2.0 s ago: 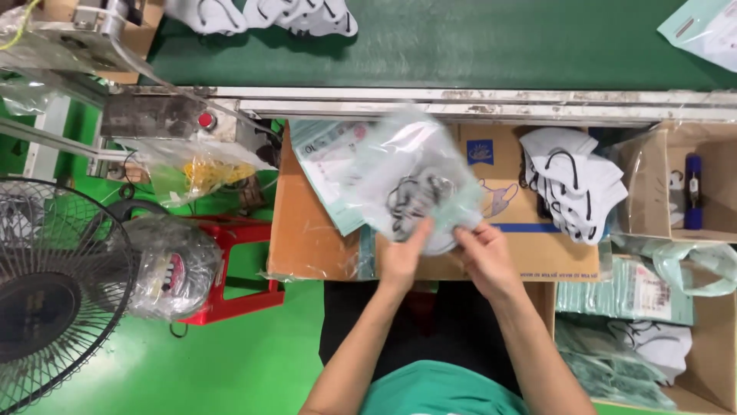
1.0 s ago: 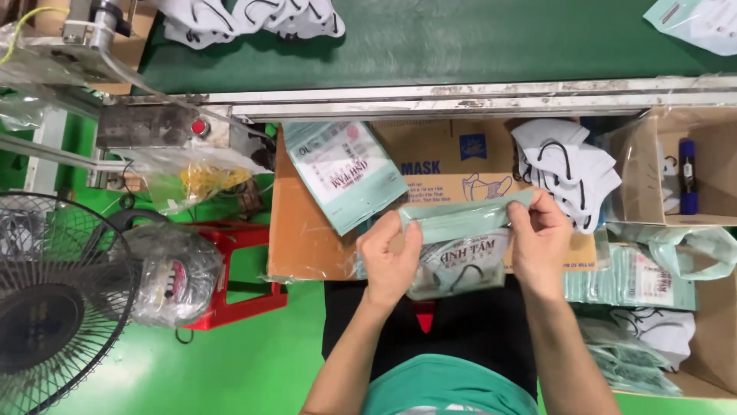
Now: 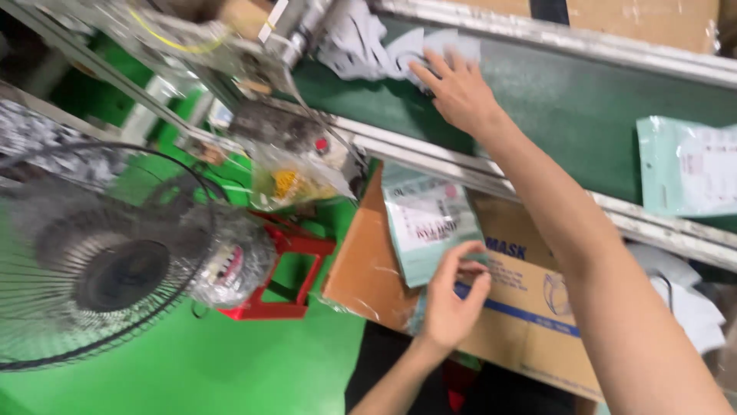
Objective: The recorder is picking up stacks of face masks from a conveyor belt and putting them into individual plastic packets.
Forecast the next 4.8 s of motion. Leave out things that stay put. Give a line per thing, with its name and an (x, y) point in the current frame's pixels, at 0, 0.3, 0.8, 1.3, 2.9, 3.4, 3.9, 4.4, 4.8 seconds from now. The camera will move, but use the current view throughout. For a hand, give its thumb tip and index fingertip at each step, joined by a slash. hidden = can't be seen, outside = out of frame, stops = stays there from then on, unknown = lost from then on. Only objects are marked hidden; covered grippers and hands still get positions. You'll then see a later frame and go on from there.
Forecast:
mint-green plastic mask packet: (430, 225) (430, 225) (430, 225) (430, 225) (443, 221) (557, 301) (547, 332) (529, 338) (726, 166)
stack of white face masks: (428, 55) (445, 189) (570, 328) (567, 313) (507, 281) (575, 340) outside (574, 380) hidden
left hand: (482, 276)/(476, 243) (453, 227)/(437, 175) (538, 335)/(537, 266) (533, 318)/(531, 257) (469, 269)/(458, 259) unknown
right hand: (443, 96)/(422, 70) (480, 184)/(462, 165) (546, 335)/(599, 278) (556, 318)/(582, 281) (525, 306)/(520, 287) (607, 348)/(613, 337) (676, 373)/(677, 367) (584, 344)/(587, 329) (598, 178)/(618, 136)

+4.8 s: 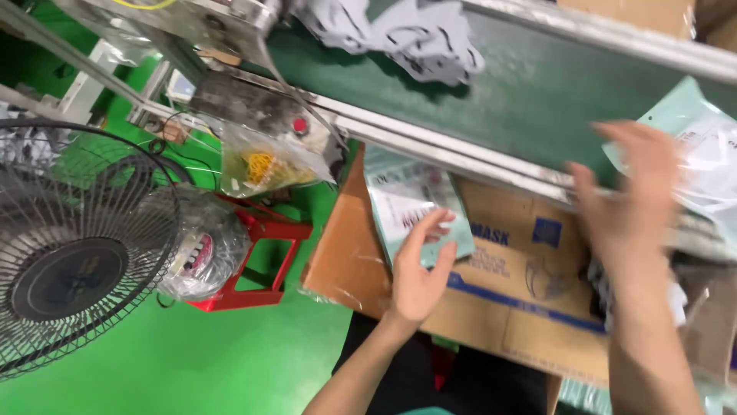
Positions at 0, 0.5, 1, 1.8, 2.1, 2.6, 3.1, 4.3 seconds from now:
mint-green plastic mask packet: (415, 210) (415, 210) (415, 210) (415, 210) (441, 222) (467, 230) (458, 227) (487, 316)
stack of white face masks: (426, 41) (414, 117) (527, 301) (459, 259) (463, 280) (488, 281) (471, 234) (515, 350)
left hand: (454, 247)/(443, 208) (434, 199)/(422, 148) (510, 321)/(503, 248) (422, 246)/(428, 238) (445, 263)/(457, 254) (466, 277)/(452, 251) (475, 308)/(475, 302) (506, 319)/(504, 309)
right hand: (575, 172)/(597, 132) (458, 135)/(437, 112) (508, 315)/(566, 258) (488, 254)/(485, 256) (475, 273)/(477, 267) (512, 286)/(530, 268) (511, 282)/(509, 266) (553, 320)/(550, 312)

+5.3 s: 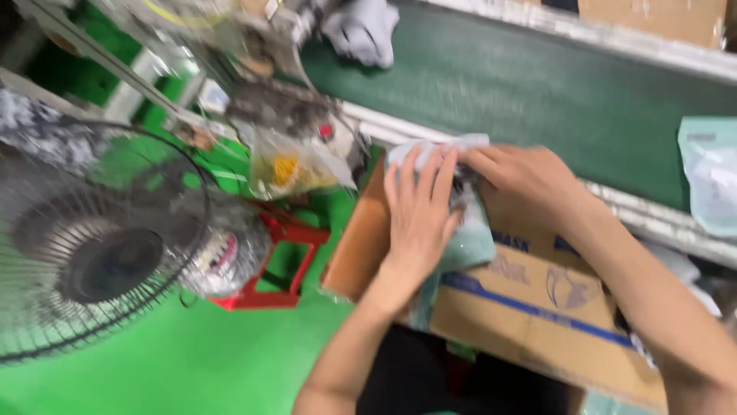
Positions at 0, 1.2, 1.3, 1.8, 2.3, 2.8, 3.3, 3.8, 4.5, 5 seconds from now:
mint-green plastic mask packet: (469, 236) (469, 236) (441, 213) (508, 270) (522, 256) (560, 276) (631, 345) (627, 372) (723, 150) (723, 150)
stack of white face masks: (443, 161) (541, 258) (500, 260) (506, 285) (505, 273) (507, 257) (530, 311) (534, 338) hidden hidden
stack of white face masks: (363, 31) (363, 31) (363, 31) (363, 31) (363, 31) (363, 31) (363, 31) (363, 31) (363, 31) (434, 113)
left hand: (460, 208)/(455, 164) (459, 254)/(461, 244) (449, 247)/(454, 238) (502, 270)/(500, 269) (506, 278)/(494, 261) (554, 349)/(550, 332) (513, 288)/(520, 276) (541, 315)/(541, 307) (474, 266)/(470, 230) (448, 204)/(438, 159)
right hand: (491, 174)/(473, 149) (567, 269)/(561, 266) (530, 256)/(529, 252) (514, 278)/(525, 270) (546, 281)/(553, 272) (554, 296)/(554, 281) (612, 311)/(634, 295) (591, 312)/(590, 302) (574, 152)/(580, 114) (474, 133)/(464, 118)

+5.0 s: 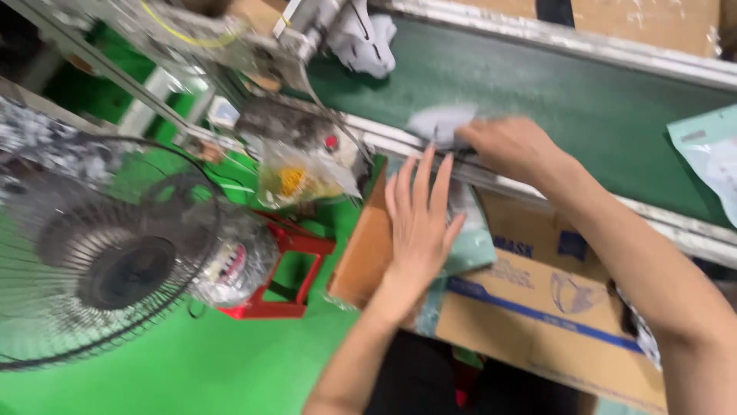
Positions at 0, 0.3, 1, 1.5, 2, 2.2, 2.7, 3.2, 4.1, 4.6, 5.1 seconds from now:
mint-green plastic mask packet: (466, 231) (466, 231) (466, 231) (466, 231) (523, 241) (534, 248) (494, 238) (549, 330) (550, 328) outside outside
stack of white face masks: (443, 124) (563, 293) (563, 306) (480, 260) (535, 299) (539, 286) (498, 242) (511, 273) (541, 342) hidden hidden
stack of white face masks: (364, 40) (364, 40) (364, 40) (364, 40) (364, 40) (364, 40) (364, 40) (364, 40) (364, 40) (364, 40) (425, 58)
left hand: (459, 211)/(449, 167) (529, 295)/(533, 250) (538, 315)/(539, 258) (450, 244)/(453, 238) (518, 288)/(522, 282) (492, 283)/(469, 251) (484, 284)/(481, 271) (521, 304)/(532, 282) (509, 297)/(517, 292) (533, 295)/(525, 258) (462, 262)/(456, 229)
right hand: (482, 144)/(472, 130) (567, 312)/(636, 251) (564, 317)/(582, 279) (506, 253)/(504, 244) (531, 284)/(545, 275) (546, 291)/(558, 275) (520, 286)/(516, 272) (556, 331)/(568, 316) (571, 313)/(572, 314) (712, 301)/(735, 297) (442, 82)/(434, 72)

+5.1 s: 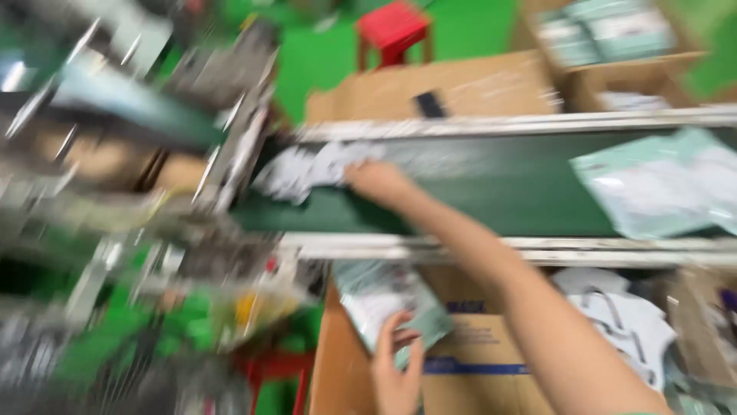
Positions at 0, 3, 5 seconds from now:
mint-green plastic mask packet: (389, 305) (414, 293) (449, 385)
stack of white face masks: (346, 164) (459, 345) outside
right hand: (359, 183)/(351, 177) (473, 340)/(484, 331) (516, 365)/(511, 355)

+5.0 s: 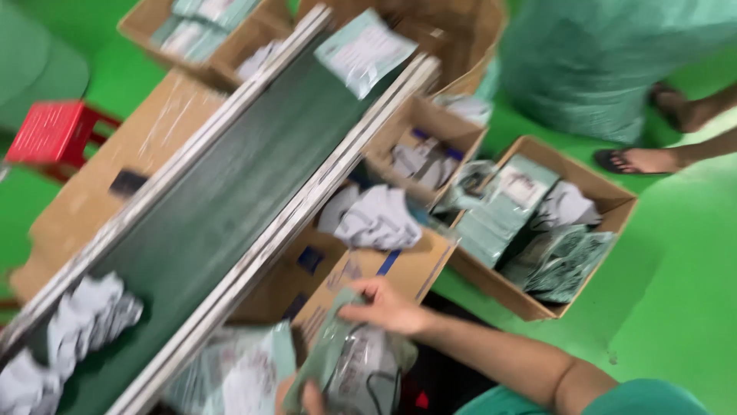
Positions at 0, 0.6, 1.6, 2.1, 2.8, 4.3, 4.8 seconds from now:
mint-green plastic mask packet: (346, 363) (361, 263) (284, 149) stops
mint-green plastic mask packet: (244, 375) (244, 375) (244, 375) (244, 375) (230, 384) (311, 350) (351, 355)
stack of white face masks: (92, 320) (92, 320) (309, 288) (362, 292) (325, 336) hidden (379, 349)
right hand: (345, 315)/(339, 310) (318, 289)/(320, 288) (299, 334)/(245, 273) (352, 325)/(323, 266) (308, 334)/(301, 329) (346, 331)/(334, 316) (354, 284)/(349, 285)

